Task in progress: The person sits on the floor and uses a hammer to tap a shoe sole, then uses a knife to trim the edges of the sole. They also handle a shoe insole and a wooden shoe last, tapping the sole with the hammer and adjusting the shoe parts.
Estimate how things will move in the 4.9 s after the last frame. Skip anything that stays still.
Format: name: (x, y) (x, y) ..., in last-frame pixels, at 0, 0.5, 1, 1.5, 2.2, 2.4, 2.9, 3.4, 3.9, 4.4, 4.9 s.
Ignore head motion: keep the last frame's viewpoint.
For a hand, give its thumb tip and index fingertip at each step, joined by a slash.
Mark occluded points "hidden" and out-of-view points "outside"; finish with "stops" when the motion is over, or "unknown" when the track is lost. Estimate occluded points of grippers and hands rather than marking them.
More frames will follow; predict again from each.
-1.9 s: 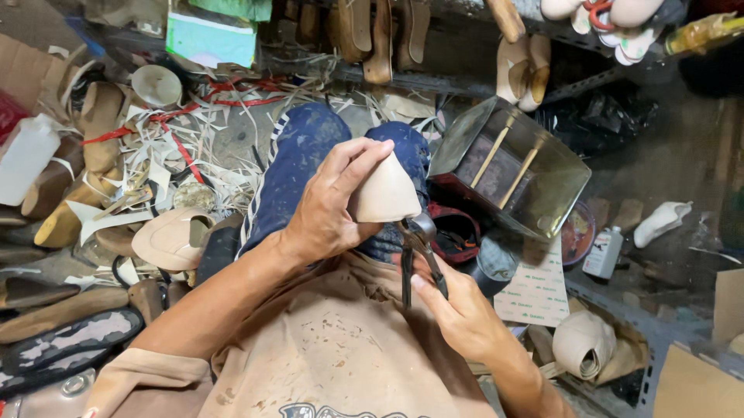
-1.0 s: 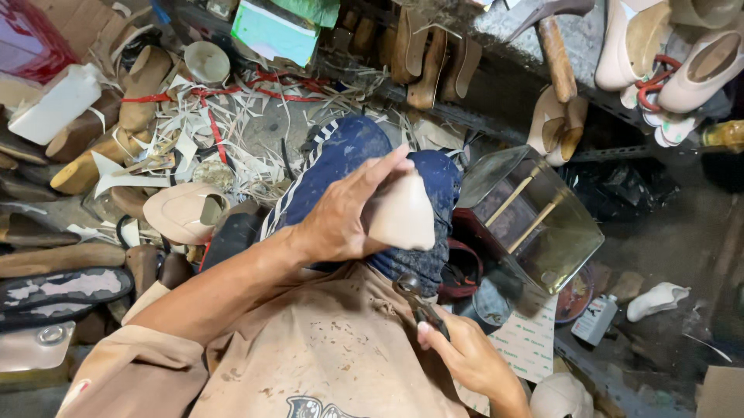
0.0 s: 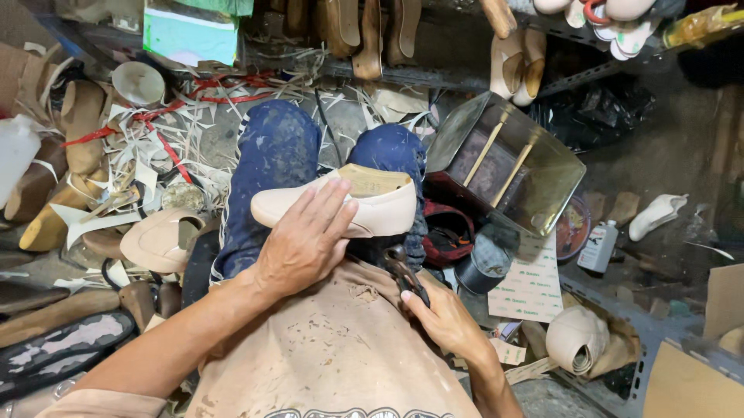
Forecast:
cream shoe upper with loose edges on a wooden last: (343, 204) (352, 204) (355, 275) (338, 266) (338, 225) (338, 225) (338, 225) (338, 225) (338, 225) (338, 225) (332, 222)
black-handled lasting pliers: (406, 276) (426, 284) (411, 207) (397, 291) (404, 273) stops
left hand: (343, 238)/(353, 205) (403, 191)/(412, 146) (376, 210)/(371, 194) (353, 196)/(356, 209) (407, 22)/outside outside outside outside outside outside (282, 279)/(251, 233)
right hand: (405, 291)/(414, 306) (413, 304)/(412, 282) (371, 236)/(399, 206) (392, 296)/(399, 278) (444, 34)/(443, 4) outside outside outside outside (517, 52)/(545, 15) (436, 183)/(441, 149)

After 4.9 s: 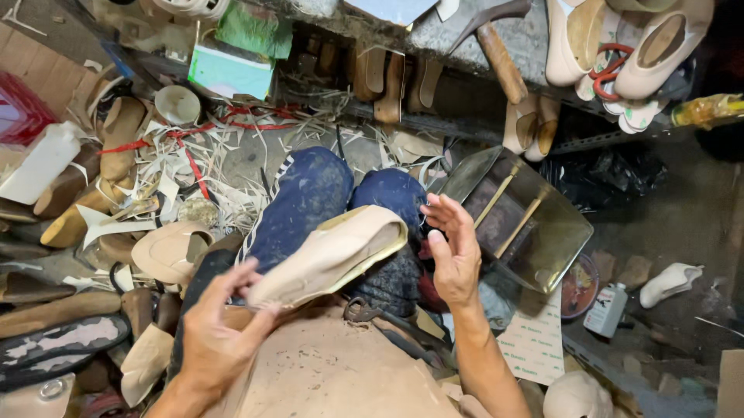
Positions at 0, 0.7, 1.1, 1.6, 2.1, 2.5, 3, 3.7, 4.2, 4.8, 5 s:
cream shoe upper with loose edges on a wooden last: (332, 255) (369, 193) (362, 223) (359, 260) (358, 275) (358, 281) (356, 273) (337, 265) (395, 385) (352, 238) (350, 202)
black-handled lasting pliers: (389, 329) (389, 329) (389, 329) (389, 329) hidden hidden hidden (425, 333) (426, 269) (408, 313) (384, 289)
left hand: (275, 307)/(252, 260) (410, 200)/(385, 145) (390, 235)/(365, 181) (377, 308)/(342, 266) (378, 336)/(339, 300) (380, 347)/(337, 319) (372, 351)/(333, 301) (367, 246)/(364, 194) outside/(414, 334) (357, 282)/(344, 193) (343, 155)/(375, 166)
right hand: (434, 232)/(442, 199) (435, 234)/(427, 214) (425, 239)/(416, 213) (420, 258)/(409, 233) (419, 259)/(409, 229) (409, 277)/(404, 245) (398, 297)/(385, 258) (432, 329)/(403, 315) (415, 298)/(412, 293) (404, 323)/(394, 309) (382, 309)/(374, 280)

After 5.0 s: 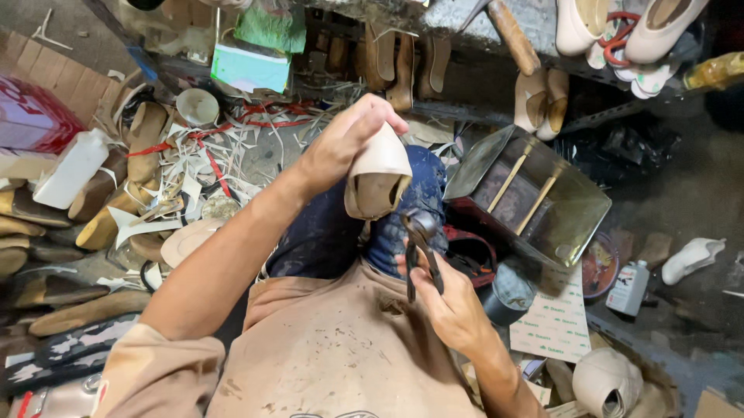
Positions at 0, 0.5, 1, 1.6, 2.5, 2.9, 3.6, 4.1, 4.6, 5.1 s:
cream shoe upper with loose edges on a wooden last: (378, 174) (392, 196) (385, 194) (380, 195) (382, 198) (433, 194) (405, 189) (400, 197) (391, 191) (394, 186)
black-handled lasting pliers: (418, 250) (416, 246) (413, 231) (401, 226) (418, 302) (430, 302) stops
pale pink lasted shoe on a wooden last: (580, 24) (580, 24) (580, 24) (580, 24) (580, 24) (580, 24) (594, 33) (536, 285) (486, 302) (561, 312)
left hand: (381, 113)/(405, 130) (415, 154)/(427, 137) (406, 148)/(417, 131) (392, 147)/(398, 134) (391, 198)/(372, 152) (460, 217)/(461, 167) (451, 219)/(456, 167) (453, 233)/(466, 185) (444, 230)/(458, 178) (433, 227)/(447, 176)
right hand: (416, 272)/(406, 247) (415, 265)/(405, 248) (412, 249)/(405, 254) (400, 239)/(399, 230) (421, 325)/(428, 309) (646, 45)/(694, 19) (614, 48)/(596, 48) (559, 279)/(525, 245) (508, 280)/(487, 275) (603, 299)/(556, 280)

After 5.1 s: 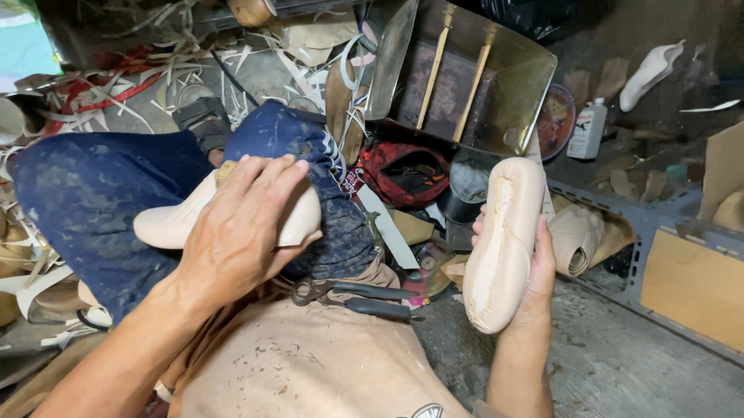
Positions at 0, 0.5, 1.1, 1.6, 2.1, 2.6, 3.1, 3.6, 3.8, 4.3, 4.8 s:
cream shoe upper with loose edges on a wooden last: (230, 211) (240, 209) (229, 208) (234, 214) (225, 221) (216, 221) (233, 214) (216, 220) (220, 224) (246, 227) (264, 228)
pale pink lasted shoe on a wooden last: (503, 244) (406, 268) (394, 271) (411, 255) (432, 203) (431, 223) (414, 261) (440, 225) (444, 201) (453, 206) (449, 179)
left hand: (315, 232)/(300, 166) (328, 226)/(313, 159) (319, 226)/(307, 158) (321, 241)/(306, 184) (293, 223)/(295, 221) (282, 224)/(270, 192) (324, 222)/(286, 158) (277, 219)/(299, 180) (283, 224)/(299, 206) (313, 242)/(240, 180) (270, 186)/(258, 150)
right hand: (544, 218)/(494, 203) (419, 237)/(401, 213) (409, 244)/(394, 230) (416, 229)/(406, 222) (402, 200)/(386, 187) (417, 208)/(406, 197) (422, 234)/(413, 228) (423, 206)/(415, 191) (406, 197)/(394, 184) (444, 157)/(417, 144) (472, 199)/(430, 175)

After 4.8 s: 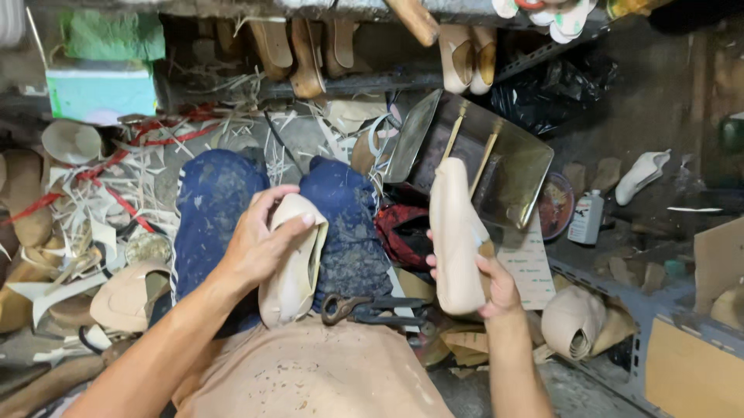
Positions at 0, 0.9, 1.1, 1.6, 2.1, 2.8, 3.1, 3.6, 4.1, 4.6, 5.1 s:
cream shoe upper with loose edges on a wooden last: (293, 258) (309, 228) (301, 243) (284, 253) (292, 258) (252, 226) (255, 242) (265, 251) (270, 255) (273, 262) (276, 262)
black-handled lasting pliers: (370, 310) (370, 310) (370, 310) (370, 310) (370, 310) (370, 310) (370, 310) (386, 322) (372, 325) stops
pale pink lasted shoe on a wooden last: (457, 238) hidden hidden (398, 61) stops
wooden-handled cobbler's hammer: (412, 19) (412, 19) outside (375, 183) (339, 230) outside (397, 18) stops
left hand: (307, 222)/(299, 192) (320, 210)/(311, 184) (316, 211)/(308, 181) (306, 225)/(296, 172) (308, 224)/(299, 170) (246, 243)/(245, 221) (262, 291)/(266, 277) (266, 284)/(267, 265) (286, 264)/(289, 235) (320, 278)/(300, 258) (314, 252)/(304, 250)
right hand: (476, 256)/(440, 234) (460, 71)/(466, 60) (408, 20)/outside (345, 191)/(358, 197) (318, 223)/(339, 217) outside (392, 183)/(386, 168) (398, 300)/(388, 300) (314, 250)/(304, 221) (323, 259)/(324, 245) (332, 206)/(346, 224)

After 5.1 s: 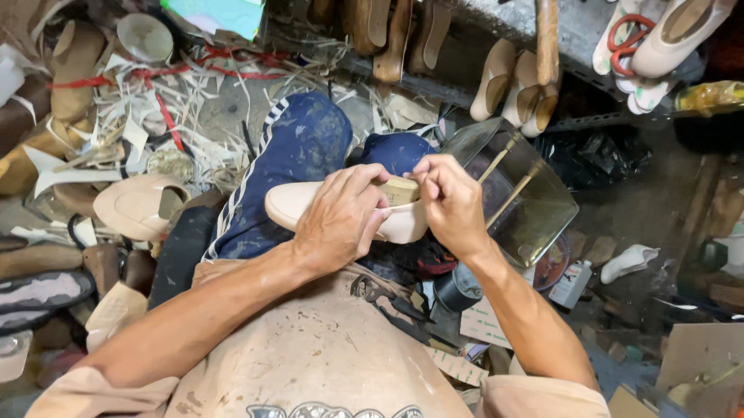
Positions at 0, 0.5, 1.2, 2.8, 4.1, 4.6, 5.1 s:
cream shoe upper with loose edges on a wooden last: (351, 209) (352, 199) (360, 190) (347, 176) (356, 166) stops
black-handled lasting pliers: (389, 304) (389, 304) (389, 304) (673, 417) (393, 213) stops
left hand: (389, 213)/(380, 208) (391, 205)/(382, 202) (383, 232)/(385, 185) (348, 192)/(359, 140) (358, 182)/(372, 152) (360, 186)/(375, 154) (377, 177)/(387, 140)
right hand: (422, 176)/(430, 197) (406, 207)/(411, 202) (456, 194)/(474, 160) outside (389, 233)/(389, 217) stops

